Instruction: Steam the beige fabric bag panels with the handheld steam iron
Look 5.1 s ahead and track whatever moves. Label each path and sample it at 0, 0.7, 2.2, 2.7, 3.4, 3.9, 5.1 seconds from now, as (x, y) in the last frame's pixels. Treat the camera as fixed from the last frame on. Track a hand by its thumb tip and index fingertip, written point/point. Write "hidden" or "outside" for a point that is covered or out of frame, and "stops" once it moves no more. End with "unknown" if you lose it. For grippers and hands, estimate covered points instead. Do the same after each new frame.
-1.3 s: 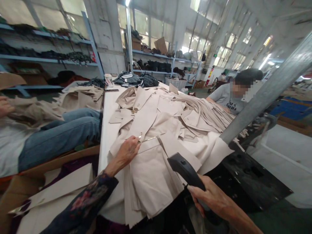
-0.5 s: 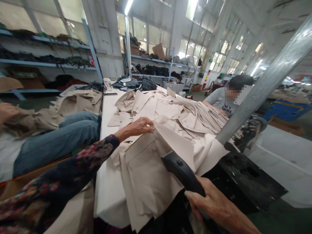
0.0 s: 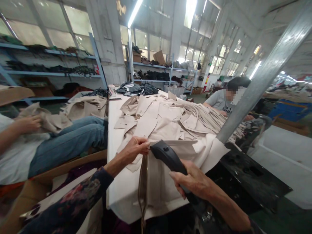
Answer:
black handheld steam iron: (172, 160) (173, 164) (207, 169) (210, 182) (185, 185) (189, 181) (177, 194)
beige fabric bag with flap: (165, 177) (164, 176) (156, 124) (153, 144) stops
left hand: (154, 143)/(149, 149) (154, 152)/(152, 159) (135, 93)/(136, 101) (161, 166)/(167, 166) (158, 159)/(158, 169) stops
right hand: (170, 173)/(174, 176) (172, 180)/(178, 185) (206, 185)/(214, 200) (211, 200)/(221, 215) (187, 201)/(191, 206) (190, 192)/(195, 199) (183, 214)/(186, 212)

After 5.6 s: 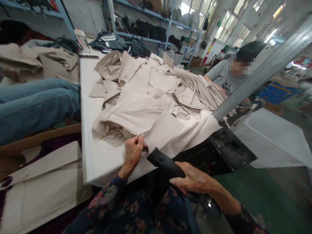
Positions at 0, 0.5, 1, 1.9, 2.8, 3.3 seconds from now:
black handheld steam iron: (168, 166) (173, 166) (162, 170) (185, 165) (175, 158) (183, 154)
left hand: (144, 135)/(146, 146) (144, 135)/(146, 146) (144, 135)/(146, 146) (155, 154)/(156, 149) (149, 154)/(152, 151) (138, 134)/(142, 137)
right hand: (172, 183)/(175, 181) (177, 183)/(180, 181) (167, 187)/(171, 183) (191, 183)/(193, 182) (177, 170)/(182, 171) (185, 167)/(191, 173)

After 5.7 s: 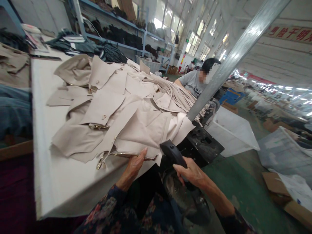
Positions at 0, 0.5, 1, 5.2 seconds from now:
black handheld steam iron: (175, 156) (166, 157) (134, 147) (156, 146)
beige fabric bag with flap: (140, 133) (138, 131) (142, 127) outside
beige fabric bag with flap: (115, 109) (115, 109) (115, 109) (122, 110)
left hand: (148, 147)/(147, 145) (123, 145)/(117, 145) (128, 150)/(123, 146) (85, 129)/(85, 127)
right hand: (174, 167)/(178, 172) (167, 172)/(170, 176) (135, 160)/(140, 163) (155, 160)/(162, 168)

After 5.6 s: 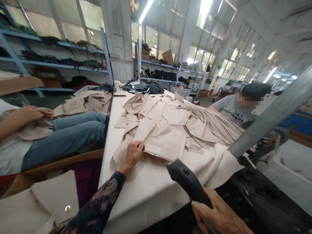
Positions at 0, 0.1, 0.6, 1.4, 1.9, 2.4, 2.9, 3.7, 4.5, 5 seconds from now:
black handheld steam iron: (189, 182) (183, 179) (157, 162) (218, 176) (208, 188) (204, 177) (224, 194) (193, 176) (175, 163) (173, 171)
beige fabric bag with flap: (161, 140) (161, 142) (161, 144) (162, 155) (162, 154) (162, 155) (163, 155) (160, 156) (157, 150) (157, 159)
left hand: (143, 144)/(145, 149) (141, 149)/(144, 151) (141, 163)/(143, 155) (153, 173)/(159, 163) (169, 182)/(175, 175) (169, 182)/(175, 175) (170, 182)/(176, 175) (137, 180)/(133, 168) (141, 168)/(142, 162) (137, 158)/(142, 153)
right hand: (190, 202)/(196, 214) (183, 197)/(188, 207) (154, 171)/(160, 182) (215, 186)/(220, 202) (205, 196)/(212, 213) (202, 184)/(208, 195) (223, 204)/(233, 222) (194, 188)/(201, 202) (172, 171)/(179, 180) (178, 190)/(184, 191)

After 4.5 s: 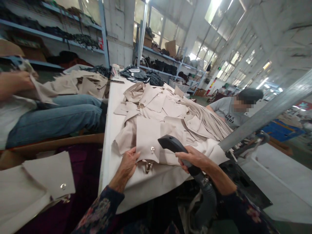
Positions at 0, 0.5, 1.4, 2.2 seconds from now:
black handheld steam iron: (177, 149) (176, 154) (187, 158) (189, 165)
beige fabric bag with flap: (160, 138) (162, 144) (164, 165) (165, 169)
left hand: (145, 152)/(145, 147) (145, 141)/(148, 138) (146, 138)/(151, 136) (153, 154)/(152, 154)
right hand: (175, 155)/(180, 163) (180, 169)/(184, 170) (189, 174)/(193, 180) (192, 178)/(195, 183)

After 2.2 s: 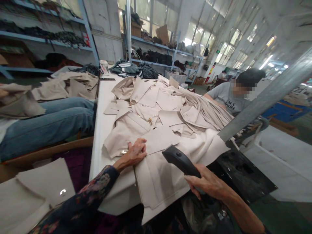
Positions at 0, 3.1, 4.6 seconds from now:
black handheld steam iron: (182, 162) (213, 170) (181, 181)
beige fabric bag with flap: (160, 168) (152, 126) (133, 144)
left hand: (145, 153)/(144, 153) (140, 76)/(140, 78) (141, 177)/(147, 170)
right hand: (185, 177)/(189, 183) (213, 186)/(218, 201) (184, 197)/(191, 204)

